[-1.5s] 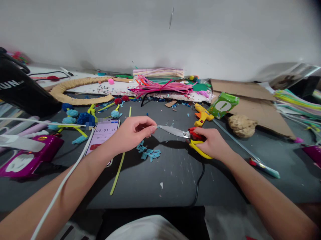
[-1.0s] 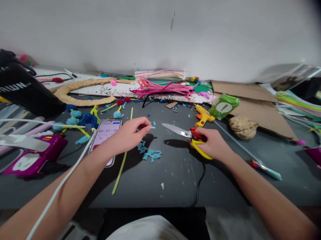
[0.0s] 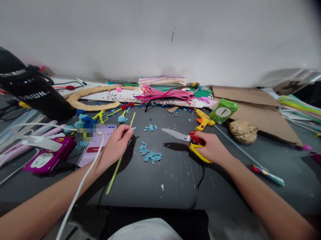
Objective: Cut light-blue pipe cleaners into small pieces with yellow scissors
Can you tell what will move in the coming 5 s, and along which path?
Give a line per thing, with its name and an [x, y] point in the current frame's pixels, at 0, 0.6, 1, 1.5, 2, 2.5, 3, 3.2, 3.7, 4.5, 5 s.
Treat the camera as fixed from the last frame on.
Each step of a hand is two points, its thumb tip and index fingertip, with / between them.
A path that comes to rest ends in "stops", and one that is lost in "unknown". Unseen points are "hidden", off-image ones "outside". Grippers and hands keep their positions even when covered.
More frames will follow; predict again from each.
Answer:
short light-blue pipe cleaner piece: [134, 129] [123, 129] [144, 130] [164, 129] stops
smartphone with lit timer screen: [96, 145] [86, 146] stops
left hand: [134, 130]/[133, 133] [125, 130]/[123, 133] [142, 131]/[141, 134] [161, 129]/[161, 132] [160, 131]/[158, 134] [161, 131]/[158, 136] [161, 131]/[158, 135] [161, 131]/[158, 135] [161, 131]/[159, 134] stops

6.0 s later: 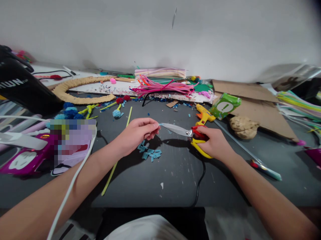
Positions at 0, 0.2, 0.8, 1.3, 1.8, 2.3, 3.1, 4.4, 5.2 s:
short light-blue pipe cleaner piece: [160, 125] [161, 125] [161, 127] [161, 128] [161, 128] [161, 128] [161, 127] [161, 126] [175, 139]
left hand: [161, 126]/[160, 129] [161, 126]/[160, 130] [160, 128]/[158, 131] [156, 128]/[158, 130] [155, 128]/[157, 130] [156, 127]/[157, 130] [157, 127]/[157, 129] [160, 127]/[159, 131] [175, 140]/[173, 144]
right hand: [196, 141]/[197, 140] [195, 141]/[198, 140] [195, 144]/[201, 142] [195, 145]/[200, 143] [194, 145]/[200, 144] [194, 145]/[199, 144] [192, 143]/[201, 143] [195, 143]/[200, 142] [181, 145]/[183, 137]

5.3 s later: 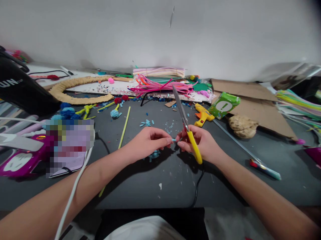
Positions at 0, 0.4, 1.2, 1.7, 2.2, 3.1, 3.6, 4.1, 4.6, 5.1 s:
scissors with yellow and red handles: [187, 129] [190, 129] [192, 127] [193, 129] [191, 135] [190, 136] [190, 136] [191, 136] [190, 137] [189, 138]
short light-blue pipe cleaner piece: [174, 140] [175, 143] [176, 142] [170, 134] [157, 128] [158, 130] stops
left hand: [174, 141]/[173, 145] [176, 143]/[175, 148] [171, 145]/[175, 144] [167, 137]/[168, 139] [154, 131]/[153, 132] [156, 133]/[155, 135] stops
right hand: [179, 146]/[182, 138] [178, 147]/[187, 140] [179, 143]/[187, 138] [182, 143]/[194, 137] [196, 143]/[198, 140] [197, 144]/[196, 141] [197, 144]/[196, 141] [195, 144]/[199, 142] [196, 145]/[195, 142] [194, 145]/[195, 143]

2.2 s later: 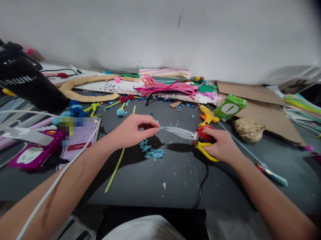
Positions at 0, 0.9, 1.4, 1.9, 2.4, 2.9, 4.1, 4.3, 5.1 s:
left hand: [161, 131]/[159, 132] [162, 132]/[161, 134] [162, 132]/[161, 134] [163, 132]/[161, 135] [160, 132]/[160, 134] [160, 132]/[160, 134] [159, 131]/[160, 133] [159, 131]/[160, 133] [153, 130]/[163, 133]

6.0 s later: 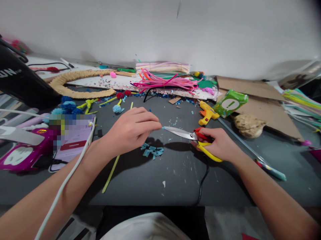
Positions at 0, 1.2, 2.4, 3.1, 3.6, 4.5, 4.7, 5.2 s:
scissors with yellow and red handles: [195, 137] [195, 134] [196, 133] [192, 132] [192, 133] [193, 132] [193, 132] [202, 129]
short light-blue pipe cleaner piece: [165, 127] [164, 125] [164, 125] [180, 140] [181, 141] [181, 139] [181, 139] [165, 127]
left hand: [151, 127]/[162, 129] [163, 127]/[162, 128] [163, 127]/[163, 128] [180, 141]/[177, 144] [180, 143]/[179, 143] [177, 141]/[179, 141] [177, 141]/[181, 142] [160, 128]/[162, 130]
right hand: [195, 145]/[202, 144] [199, 141]/[203, 140] [194, 141]/[204, 140] [183, 144]/[186, 143] [183, 145]/[186, 144] [184, 145]/[187, 143] [184, 145]/[187, 143] [198, 139]/[210, 137]

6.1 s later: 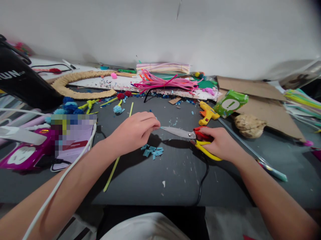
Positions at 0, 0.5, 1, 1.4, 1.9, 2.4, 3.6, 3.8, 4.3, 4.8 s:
short light-blue pipe cleaner piece: [162, 127] [162, 127] [162, 126] [162, 126] [162, 126] [162, 129] [162, 131] [162, 130] [162, 129] [156, 116]
left hand: [151, 126]/[158, 129] [152, 126]/[159, 129] [153, 126]/[159, 128] [153, 126]/[159, 127] [157, 128]/[159, 130] [161, 131]/[158, 135] [163, 131]/[160, 137] [163, 131]/[160, 136] [162, 131]/[159, 136] [155, 118]/[153, 124]
right hand: [197, 144]/[196, 140] [197, 144]/[197, 141] [197, 143]/[197, 140] [196, 143]/[202, 142] [197, 142]/[200, 141] [200, 143]/[199, 140] [201, 142]/[202, 141] [200, 143]/[203, 142] [197, 143]/[199, 142] [195, 141]/[207, 141]

